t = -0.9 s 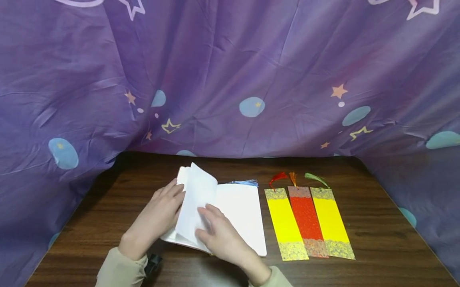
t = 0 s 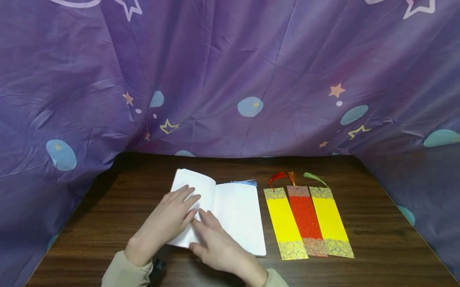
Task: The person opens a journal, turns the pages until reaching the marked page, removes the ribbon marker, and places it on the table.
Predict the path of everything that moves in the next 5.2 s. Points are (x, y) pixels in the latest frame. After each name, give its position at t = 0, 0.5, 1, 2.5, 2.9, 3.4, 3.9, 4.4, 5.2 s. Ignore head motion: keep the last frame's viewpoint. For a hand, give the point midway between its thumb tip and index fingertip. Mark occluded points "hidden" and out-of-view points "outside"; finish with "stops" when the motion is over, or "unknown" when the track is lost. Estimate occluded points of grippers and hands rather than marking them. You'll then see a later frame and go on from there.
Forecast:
left hand: (206, 201) (209, 209) (206, 211) (209, 210) (209, 209) (208, 208) (207, 207) (203, 207) (190, 191)
right hand: (198, 228) (197, 233) (206, 229) (248, 235) (249, 225) (242, 200) (222, 202) (205, 213) (199, 222)

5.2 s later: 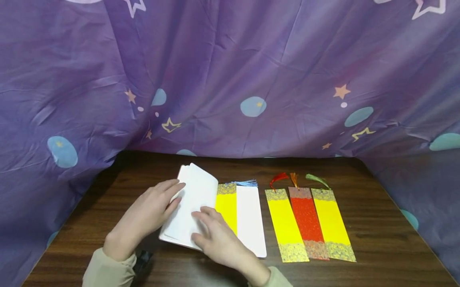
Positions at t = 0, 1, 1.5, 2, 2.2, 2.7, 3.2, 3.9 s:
yellow bookmark with blue tassel: (227, 214) (227, 214) (227, 214) (225, 219) (225, 218) (223, 218) (228, 214) (247, 199)
left hand: (191, 191) (207, 211) stops
right hand: (200, 222) (224, 206) (246, 191) (243, 199) (241, 201) (239, 206) (243, 202) (263, 189)

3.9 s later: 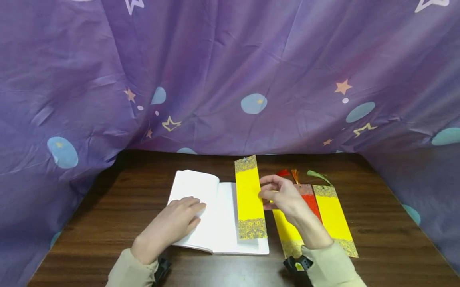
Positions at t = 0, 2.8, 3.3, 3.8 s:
yellow bookmark with blue tassel: (249, 198) (366, 219) hidden hidden
right hand: (265, 186) (375, 208) unknown

